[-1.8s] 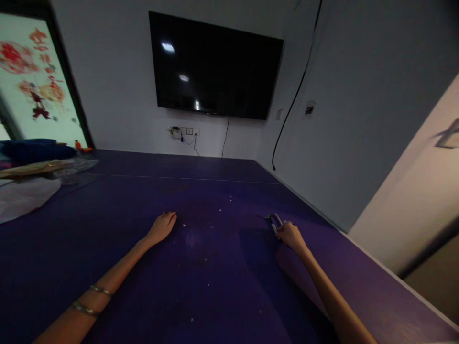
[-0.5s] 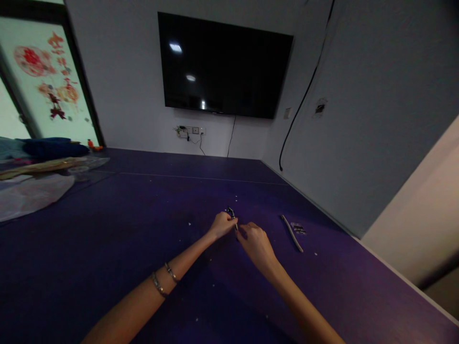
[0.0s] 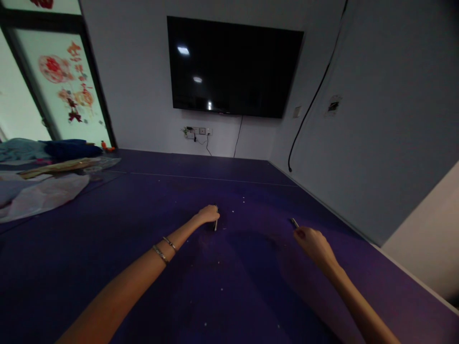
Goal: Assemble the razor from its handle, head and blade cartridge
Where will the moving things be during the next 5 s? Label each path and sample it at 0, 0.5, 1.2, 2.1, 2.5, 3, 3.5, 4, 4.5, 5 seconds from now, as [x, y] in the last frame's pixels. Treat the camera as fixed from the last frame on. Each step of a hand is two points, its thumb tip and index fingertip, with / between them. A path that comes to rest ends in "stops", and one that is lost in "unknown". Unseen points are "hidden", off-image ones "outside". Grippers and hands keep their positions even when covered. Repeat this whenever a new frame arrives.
white toothbrush: [296, 224] [303, 236] [278, 229] [230, 222] stops
bunch of dark blade cartridges: [310, 232] [310, 232] [310, 232] [310, 232] [310, 232] [310, 232] [310, 232] [309, 230] [255, 219] [239, 217]
right hand: [295, 233]/[295, 236] [302, 236]/[308, 241] [276, 231]/[280, 239] [229, 222]/[232, 225] [230, 218]/[235, 224] [288, 227]/[284, 220] [318, 239]/[305, 223] [312, 236]/[301, 223] [258, 225]/[251, 211] [241, 223]/[236, 210]

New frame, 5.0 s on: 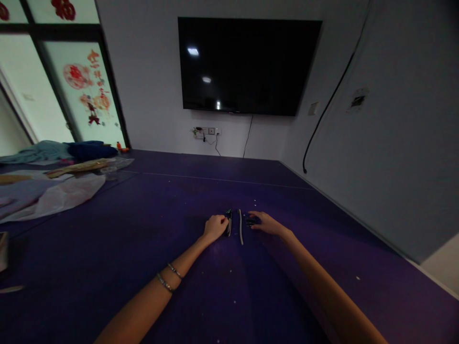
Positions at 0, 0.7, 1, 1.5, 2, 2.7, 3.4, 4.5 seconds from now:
left hand: [227, 218]/[226, 225] [227, 218]/[227, 225] [227, 218]/[226, 225] [227, 219]/[226, 225] [208, 212]/[205, 207] [209, 214]/[206, 209] [207, 210]/[206, 207] [233, 216]/[231, 221]
right hand: [252, 227]/[248, 213] [253, 226]/[249, 213] [257, 227]/[255, 214] [255, 227]/[253, 214] [269, 225]/[268, 219] stops

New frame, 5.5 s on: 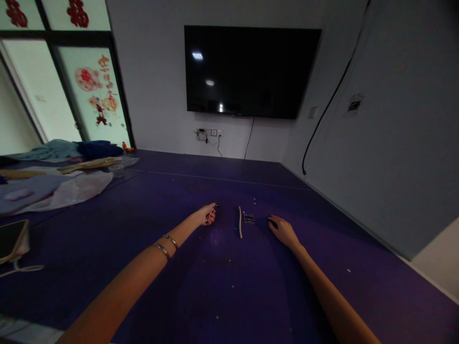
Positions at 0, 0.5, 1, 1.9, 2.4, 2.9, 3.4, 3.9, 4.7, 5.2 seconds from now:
grey and black razor handle: [212, 212] [213, 214] [216, 214] [222, 212] [226, 216] [223, 214] [220, 205] [221, 207] [225, 208] [233, 205]
white toothbrush: [240, 222] [240, 222] [240, 222] [240, 222] [240, 222] [240, 222] [240, 222] [240, 222] [241, 215] [265, 188]
black razor head: [217, 205] [219, 208] [221, 208] [226, 206] [231, 208] [229, 207] [228, 218] [231, 222] hidden hidden
right hand: [270, 223]/[268, 218] [270, 223]/[268, 219] [270, 223]/[268, 218] [250, 209]/[246, 206] [234, 207]/[231, 208] [233, 205]/[230, 206] [226, 218]/[223, 217] [232, 220]/[230, 221] [243, 224]/[245, 226] [274, 200]/[272, 205]

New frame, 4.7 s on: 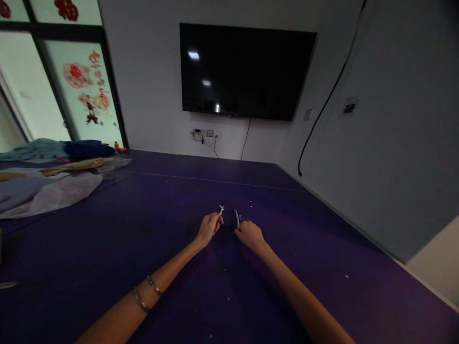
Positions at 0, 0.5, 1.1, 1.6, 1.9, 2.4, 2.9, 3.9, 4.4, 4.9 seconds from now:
grey and black razor handle: [220, 213] [229, 210] [233, 214] [235, 222] [236, 221] [236, 225] [236, 229] [238, 223] stops
white toothbrush: [237, 221] [262, 193] [262, 194] [253, 206] [253, 206] [251, 208] [253, 208] [256, 206] [254, 209] [253, 205]
left hand: [218, 214]/[223, 223] [232, 207]/[232, 209] [236, 219]/[230, 219] [239, 226]/[234, 225] [240, 226]/[234, 225] [242, 228]/[238, 227] [242, 228]/[235, 227] [243, 229]/[237, 227] [241, 226]/[235, 225] [241, 225]/[234, 224]
right hand: [239, 228]/[241, 230] [271, 204]/[269, 209] [278, 208]/[270, 203] [269, 216]/[260, 212] stops

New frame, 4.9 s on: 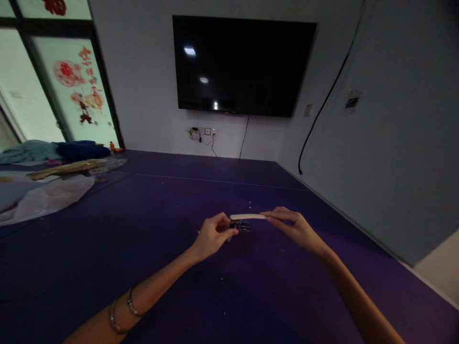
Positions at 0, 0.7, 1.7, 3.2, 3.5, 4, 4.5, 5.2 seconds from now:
grey and black razor handle: [232, 228] [233, 227] [233, 228] [232, 230] [231, 229] [233, 227] [226, 216] [226, 214]
white toothbrush: [249, 216] [251, 214] [253, 215] [248, 218] [249, 216] [254, 211] [273, 194] [251, 230]
left hand: [238, 231]/[230, 230] [238, 231]/[230, 229] [238, 230]/[230, 228] [238, 233]/[231, 231] [237, 232]/[229, 229] [238, 232]/[232, 231] [231, 220]/[225, 220] [227, 217]/[230, 222]
right hand: [270, 220]/[260, 215] [271, 219]/[261, 214] [270, 219]/[261, 214] [268, 221]/[259, 215] [268, 220]/[259, 214] [272, 217]/[264, 213] [278, 209]/[271, 210] [249, 243]/[249, 244]

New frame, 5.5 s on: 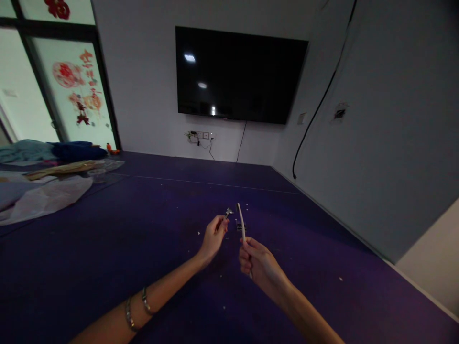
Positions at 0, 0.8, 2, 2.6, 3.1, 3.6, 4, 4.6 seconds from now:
white toothbrush: [242, 228] [247, 231] [246, 230] [239, 240] [243, 235] [242, 237] [242, 238] [246, 234]
right hand: [244, 241]/[244, 244] [247, 241]/[243, 251] [244, 241]/[242, 251] [242, 245]/[240, 256] [242, 246]/[239, 258] [242, 248]/[239, 260] [242, 247]/[240, 260] [246, 247]/[242, 258]

